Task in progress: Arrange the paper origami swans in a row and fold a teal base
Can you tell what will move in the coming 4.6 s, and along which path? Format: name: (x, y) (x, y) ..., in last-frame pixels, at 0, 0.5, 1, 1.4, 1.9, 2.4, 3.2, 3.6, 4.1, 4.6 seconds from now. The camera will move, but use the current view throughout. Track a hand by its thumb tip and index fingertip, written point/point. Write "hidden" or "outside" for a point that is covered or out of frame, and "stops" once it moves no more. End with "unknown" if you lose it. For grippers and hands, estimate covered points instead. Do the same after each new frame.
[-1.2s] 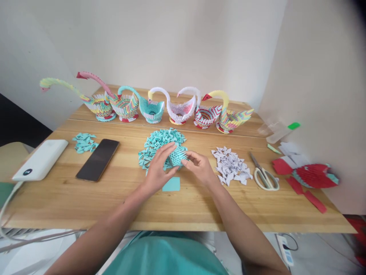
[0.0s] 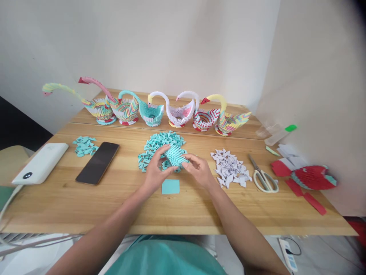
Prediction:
teal woven origami base: (176, 157) (176, 158) (168, 151) (169, 151) (169, 153) (171, 153) (174, 154) (176, 156) (179, 158) (179, 159)
small folded teal paper piece: hidden hidden (193, 158) (192, 158) (199, 150) (200, 149) (195, 153) (193, 154) (192, 156) (189, 158)
left hand: (178, 166)/(170, 148) (178, 166)/(170, 150) (172, 159)/(160, 144) (173, 159)/(162, 145) (174, 160)/(163, 146) (174, 161)/(164, 147) (177, 163)/(167, 147) (178, 165)/(169, 149) (179, 168)/(172, 150) (180, 168)/(173, 151)
right hand: (180, 162)/(177, 159) (179, 162)/(177, 161) (199, 155)/(194, 153) (196, 159)/(193, 159) (199, 150)/(199, 153) (204, 147)/(201, 150) (196, 150)/(192, 153) (195, 151)/(192, 151) (194, 155)/(192, 154) (191, 154)/(192, 157)

